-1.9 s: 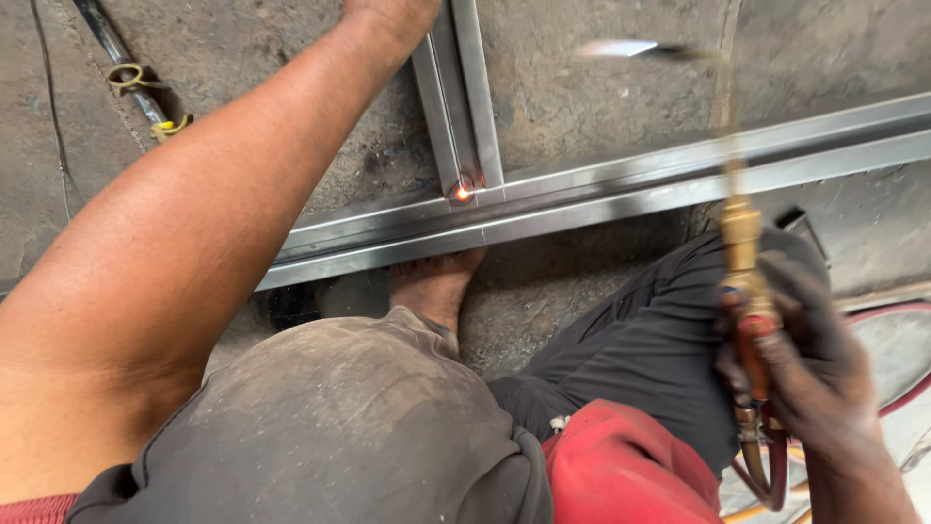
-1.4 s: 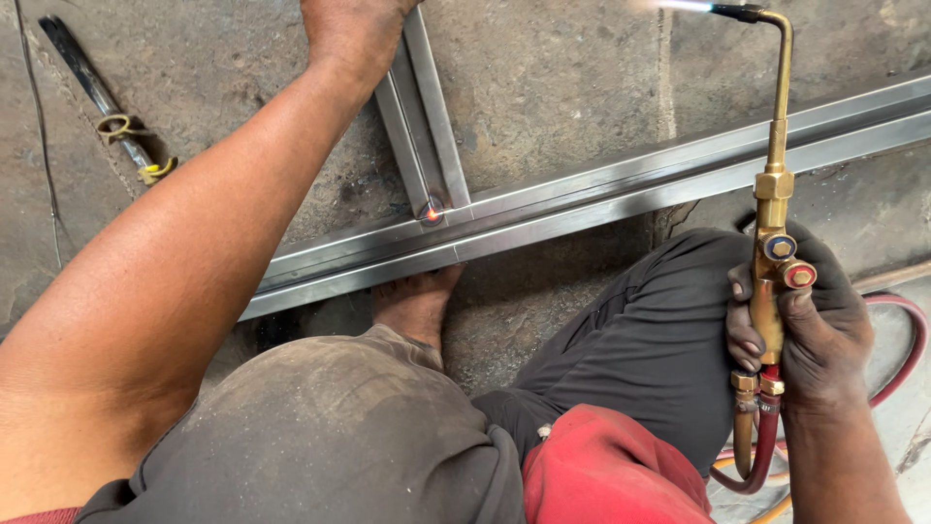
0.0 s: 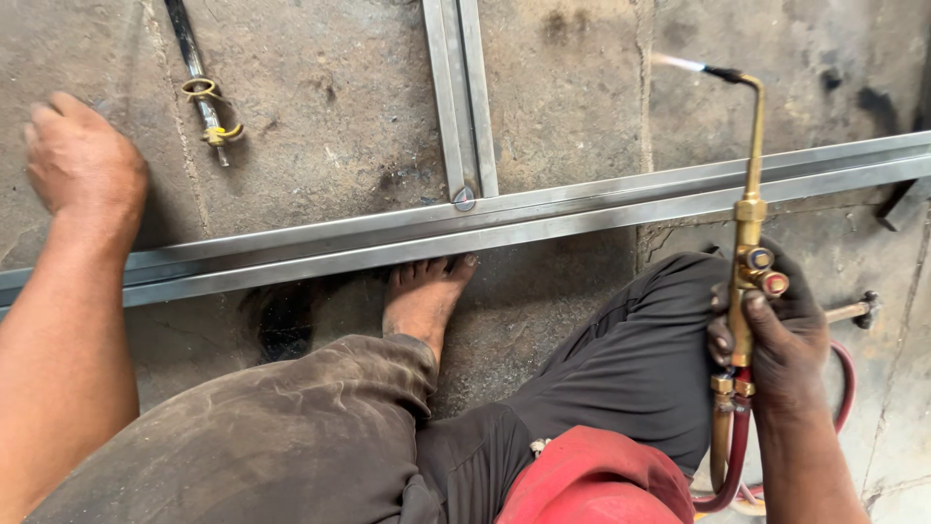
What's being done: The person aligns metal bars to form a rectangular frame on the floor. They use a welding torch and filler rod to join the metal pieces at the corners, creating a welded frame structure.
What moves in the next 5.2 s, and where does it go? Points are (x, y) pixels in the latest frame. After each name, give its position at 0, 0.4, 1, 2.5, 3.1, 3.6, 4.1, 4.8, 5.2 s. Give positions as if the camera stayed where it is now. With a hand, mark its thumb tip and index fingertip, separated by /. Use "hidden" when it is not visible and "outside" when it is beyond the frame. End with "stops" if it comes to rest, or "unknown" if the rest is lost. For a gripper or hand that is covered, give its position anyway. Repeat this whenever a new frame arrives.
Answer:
brass welding torch: (751, 213) (633, 273) (622, 280) (597, 310) (592, 310) stops
thin filler rod: hidden hidden (259, 316) (282, 311) stops
right hand: (750, 299)/(759, 251) (660, 365)/(664, 299) (651, 366)/(649, 307) (645, 383)/(623, 328) (642, 382)/(619, 326) stops

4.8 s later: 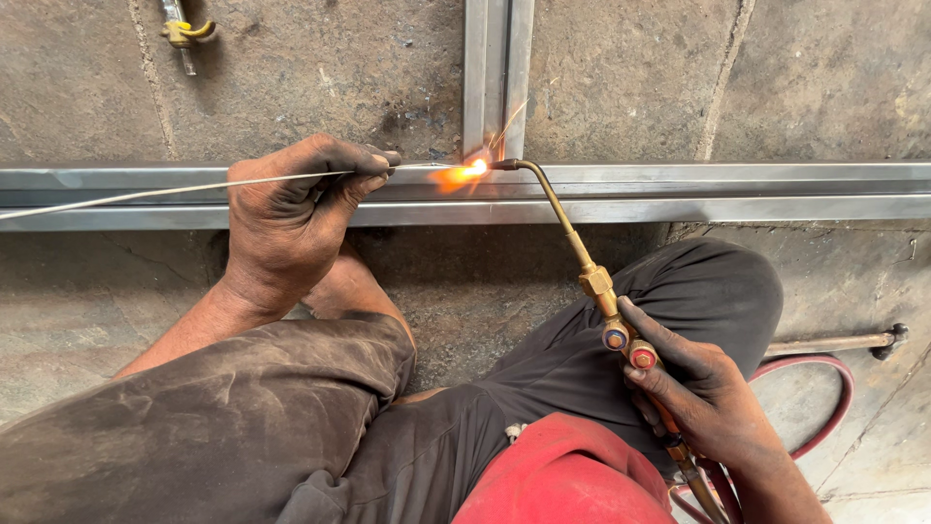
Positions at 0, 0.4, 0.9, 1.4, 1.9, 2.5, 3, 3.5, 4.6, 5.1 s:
brass welding torch: (595, 281) (594, 280) (593, 280) (592, 280) (593, 280) (597, 272) (595, 279) (592, 275) (912, 152) hidden
thin filler rod: (225, 183) (226, 186) (225, 186) (224, 187) (218, 192) (219, 190) (217, 189) (209, 184) outside outside
left hand: (382, 173)/(378, 171) (383, 175)/(378, 172) (380, 175)/(377, 172) (382, 177)/(379, 174) (372, 173)/(371, 173) (372, 174)/(371, 172) (372, 174)/(369, 172) (368, 168)/(367, 166) outside outside
right hand: (632, 370)/(621, 304) (632, 369)/(622, 303) (632, 368)/(622, 303) (631, 368)/(620, 303) (630, 366)/(620, 301) (630, 362)/(623, 298) (632, 368)/(622, 303) (631, 365)/(620, 301) outside/(809, 284) outside

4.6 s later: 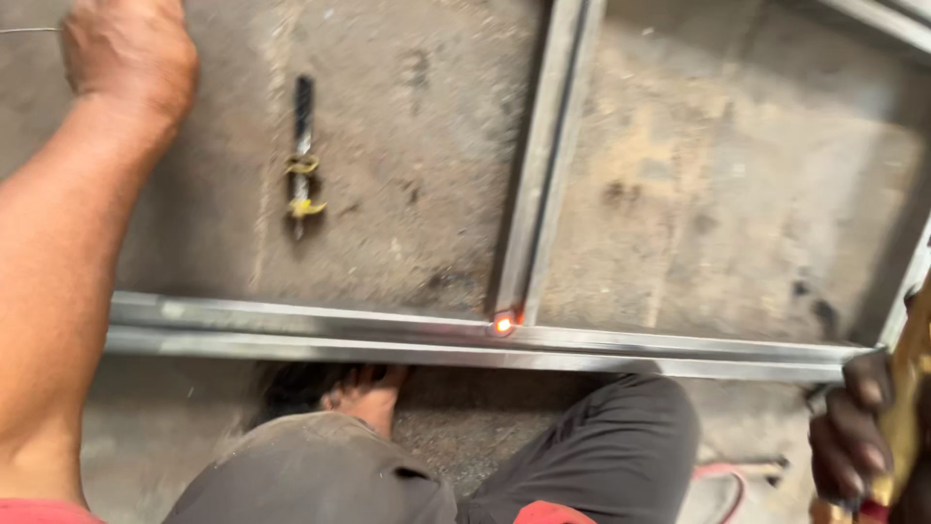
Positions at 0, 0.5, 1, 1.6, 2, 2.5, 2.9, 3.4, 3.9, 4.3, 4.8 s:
brass welding torch: (913, 349) (859, 409) outside (878, 258) (873, 159) (921, 167) (888, 224) (792, 203) (784, 181) stops
thin filler rod: (44, 29) (198, 73) (249, 14) (249, 14) (249, 14) (249, 14) (249, 14) (249, 14) hidden hidden hidden
short steel crossbar: (553, 131) (553, 131) (553, 131) (529, 181) (564, 152) (578, 121) (599, 101) (653, 59) (653, 37) (657, 30) (659, 32)
left hand: (168, 1)/(156, 22) (150, 72)/(143, 50) outside (622, 76)/(563, 9) (651, 59)/outside (650, 54)/outside (649, 55)/outside outside outside outside outside
right hand: (923, 366)/(861, 384) outside outside (856, 300)/(856, 259) (872, 177)/(857, 161) (922, 180)/outside (886, 221)/(903, 218) (787, 198)/(840, 203) outside outside outside

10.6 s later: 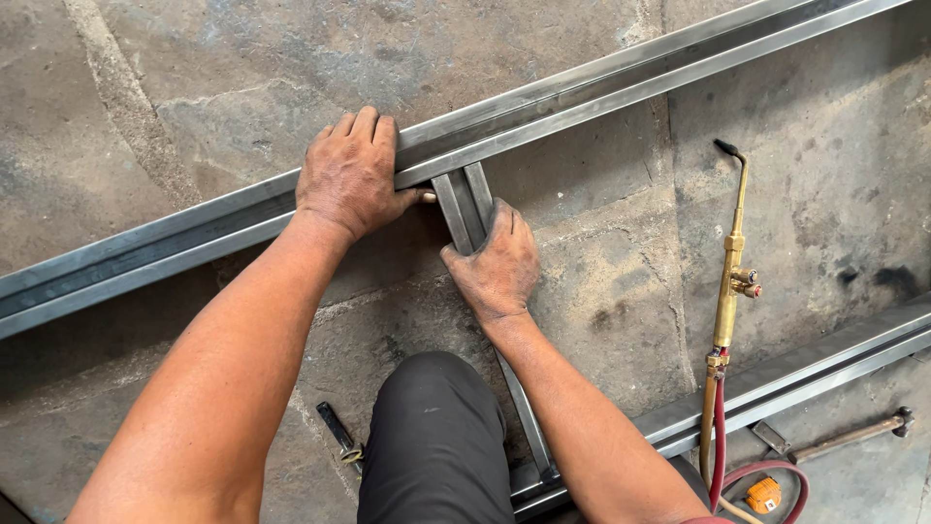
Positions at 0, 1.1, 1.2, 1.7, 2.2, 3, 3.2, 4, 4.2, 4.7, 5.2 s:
brass welding torch: (735, 245) (718, 232) (727, 255) (772, 424) outside (686, 465) (679, 458) (680, 455) (727, 466) outside outside
black and yellow spark lighter: (348, 448) (348, 448) (348, 448) (315, 458) (296, 482) (566, 339) (573, 341) (581, 344) (622, 378) outside outside
short steel crossbar: (505, 326) (488, 346) stops
left hand: (426, 200)/(385, 134) (260, 340)/(237, 331) (284, 413)/(265, 403) (348, 485)/(341, 444) (328, 480)/(316, 455) (560, 394)/(561, 360) (566, 398)/(565, 368) (580, 404)/(579, 370) (613, 418)/(631, 384) outside outside
right hand: (448, 251)/(498, 200) (688, 332)/(722, 319) (684, 341)/(711, 330) (739, 489)/(738, 454) outside (633, 457)/(637, 440) (629, 450)/(634, 432) (634, 451)/(636, 431) (681, 474)/(689, 451) outside outside

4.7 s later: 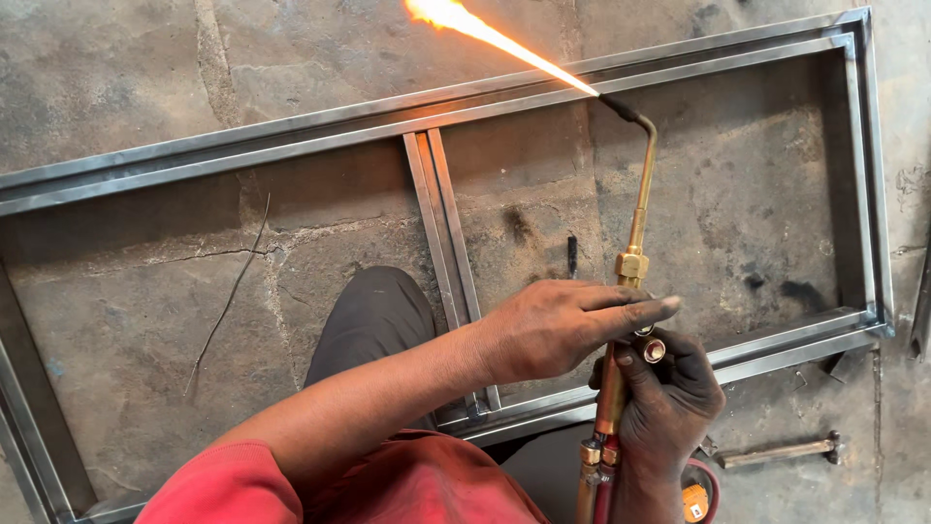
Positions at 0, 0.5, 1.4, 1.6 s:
brass welding torch: (631, 266) (613, 275) (613, 273) (630, 261)
left hand: (615, 340)/(671, 302) (596, 349)/(640, 322) (595, 339)/(641, 313) (552, 266)/(548, 247)
right hand: (623, 346)/(639, 336) (610, 355)/(625, 340) (609, 353)/(624, 328) (619, 342)/(644, 311)

